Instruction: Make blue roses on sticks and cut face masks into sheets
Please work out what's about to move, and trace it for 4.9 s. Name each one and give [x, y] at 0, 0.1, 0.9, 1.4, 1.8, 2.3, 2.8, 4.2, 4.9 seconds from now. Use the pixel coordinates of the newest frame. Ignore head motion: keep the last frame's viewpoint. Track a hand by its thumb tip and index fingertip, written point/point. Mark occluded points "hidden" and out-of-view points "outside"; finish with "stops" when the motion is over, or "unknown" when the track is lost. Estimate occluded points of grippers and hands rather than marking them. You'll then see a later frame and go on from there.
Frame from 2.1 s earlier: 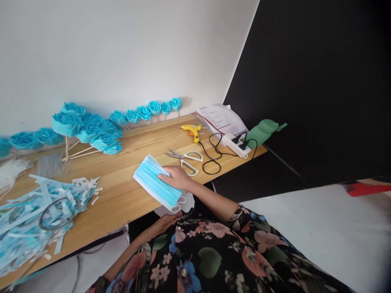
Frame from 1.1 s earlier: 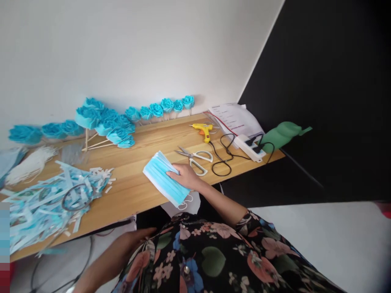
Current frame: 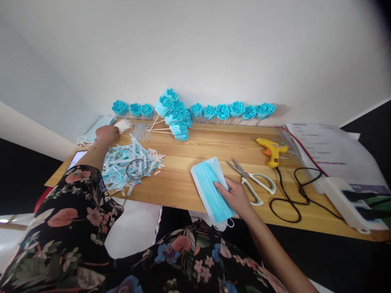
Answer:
stack of blue face masks: [212, 190] [212, 189] [219, 178] [227, 169] [206, 162] [207, 162] [206, 165] [266, 166] [246, 161]
white-handled scissors: [250, 180] [250, 180] [250, 180] [250, 180] [251, 182] [268, 175] [288, 188] stops
left hand: [120, 132]/[113, 136] [119, 130]/[112, 136] [183, 176]/[180, 152] [231, 178]/[222, 170] [212, 169]/[206, 166] [211, 170]/[206, 162] [214, 176]/[208, 171] [216, 179]/[217, 183] [227, 181]/[218, 177]
right hand: [215, 183]/[216, 188] [216, 182]/[217, 188] [222, 176]/[219, 177] [245, 183]/[241, 183] [251, 183]/[250, 171] [249, 175]/[247, 161] [223, 177]/[224, 182] [270, 164]/[259, 160] [247, 177]/[243, 181]

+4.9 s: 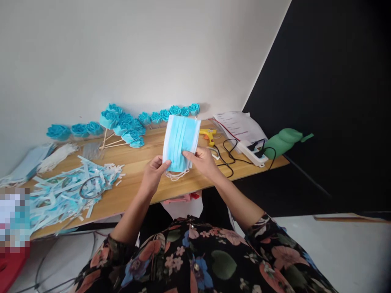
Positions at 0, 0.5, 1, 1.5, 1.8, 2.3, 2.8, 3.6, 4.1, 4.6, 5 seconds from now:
stack of blue face masks: [181, 143] [185, 151] [180, 151] [179, 154] [175, 155] [172, 157] [170, 157] [178, 149] [180, 150] [184, 148] [184, 150]
left hand: [171, 161]/[168, 162] [171, 164]/[168, 167] [172, 166]/[171, 165] [173, 162]/[171, 161] [171, 163]/[170, 163] [172, 164]/[169, 162] [173, 165]/[171, 163] [167, 163]/[166, 173] [162, 161]/[167, 156] [152, 155]/[161, 153] [162, 161]/[162, 173]
right hand: [183, 153]/[185, 158] [183, 152]/[181, 148] [178, 154]/[178, 152] [179, 159]/[178, 158] [183, 164]/[182, 163] [184, 163]/[184, 159] [181, 165]/[184, 167] [182, 157]/[186, 162] [177, 150]/[172, 154] [183, 151]/[181, 149] [183, 153]/[183, 154]

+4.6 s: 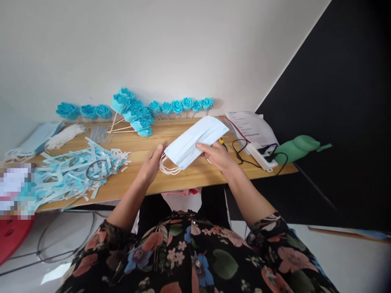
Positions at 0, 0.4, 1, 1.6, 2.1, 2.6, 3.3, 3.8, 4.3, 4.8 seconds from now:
stack of blue face masks: [195, 142] [195, 144] [197, 141] [190, 143] [181, 151] [182, 149] [181, 148] [185, 147] [194, 141] [196, 137]
left hand: [162, 145]/[170, 145] [172, 152]/[170, 165] [171, 153]/[167, 163] [179, 158]/[177, 158] [178, 159]/[177, 157] [181, 158]/[178, 157] [179, 158]/[177, 159] [179, 158]/[178, 157] [175, 155]/[170, 164] [175, 155]/[173, 160]
right hand: [195, 145]/[192, 143] [194, 147]/[192, 148] [195, 146]/[195, 145] [193, 151]/[196, 156] [186, 159]/[191, 162] unknown

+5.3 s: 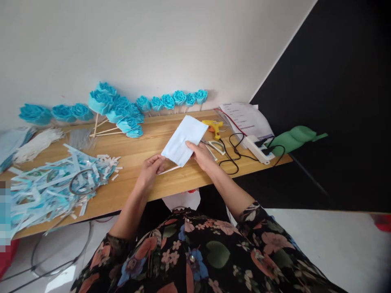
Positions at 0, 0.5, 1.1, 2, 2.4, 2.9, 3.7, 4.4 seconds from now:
stack of blue face masks: [185, 141] [177, 152] [176, 153] [175, 148] [174, 155] [175, 157] [179, 157] [181, 156]
white-handled scissors: [213, 148] [210, 148] [205, 162] [186, 174] [188, 175] [188, 177] [185, 175] [186, 173]
left hand: [166, 157]/[165, 163] [162, 156]/[161, 162] [162, 154]/[160, 163] [167, 157]/[167, 157] [165, 162]/[164, 143] [169, 164]/[169, 171] [172, 163]/[170, 173] [173, 164]/[176, 169]
right hand: [185, 141]/[186, 149] [209, 150]/[210, 146] [201, 161]/[195, 156] [183, 178]/[180, 175] [190, 177]/[179, 177] [194, 181]/[179, 179] [183, 173]/[177, 176] [182, 167]/[175, 175]

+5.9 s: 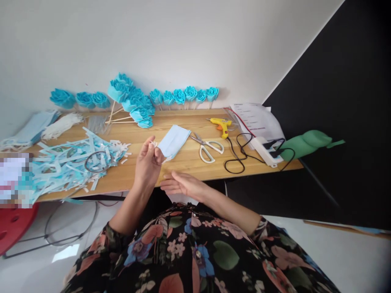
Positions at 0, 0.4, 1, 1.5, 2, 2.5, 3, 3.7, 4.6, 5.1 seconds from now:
stack of blue face masks: [173, 142] [171, 147] [172, 153] [168, 145] [191, 148] [193, 138] [173, 138] [173, 140] [187, 147] [191, 146]
white-handled scissors: [206, 146] [206, 146] [206, 146] [206, 146] [206, 146] [206, 146] [206, 147] [208, 148] [203, 181] [206, 180]
left hand: [154, 142]/[155, 139] [161, 174]/[166, 172] [180, 164]/[183, 174] [171, 155]/[170, 159] [180, 171]/[180, 180] [173, 163]/[175, 169] [165, 152]/[164, 155] [167, 154]/[163, 157] [183, 158]/[174, 164] [193, 161]/[184, 165]
right hand: [171, 168]/[164, 178] [170, 163]/[169, 165] [174, 170]/[176, 176] [175, 183]/[171, 192] [180, 156]/[181, 152] [179, 143]/[178, 139] [207, 158]/[204, 152] [209, 152]/[210, 142] [200, 186]/[188, 177] [204, 189]/[192, 176]

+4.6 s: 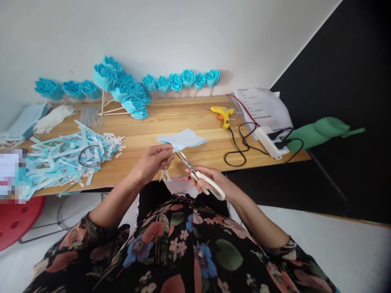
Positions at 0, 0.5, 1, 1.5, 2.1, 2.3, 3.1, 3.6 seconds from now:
stack of blue face masks: [181, 139] [186, 139] [192, 147] [192, 151] [192, 141] [192, 138] [189, 146] [191, 142]
white-handled scissors: [199, 176] [203, 174] [213, 175] [208, 176] [211, 175] [213, 172] [218, 170] [217, 172]
left hand: [177, 152]/[168, 158] [188, 155]/[178, 159] [186, 151]/[178, 148] [185, 143]/[179, 139] [191, 133]/[188, 123] [199, 142]/[198, 123] [194, 150]/[199, 127] [198, 148]/[189, 154]
right hand: [195, 182]/[185, 171] [200, 185]/[189, 170] [217, 181]/[195, 170] [212, 181]/[193, 171] [219, 181]/[195, 170] [219, 177]/[195, 168] [229, 170]/[199, 167] [231, 170]/[200, 169]

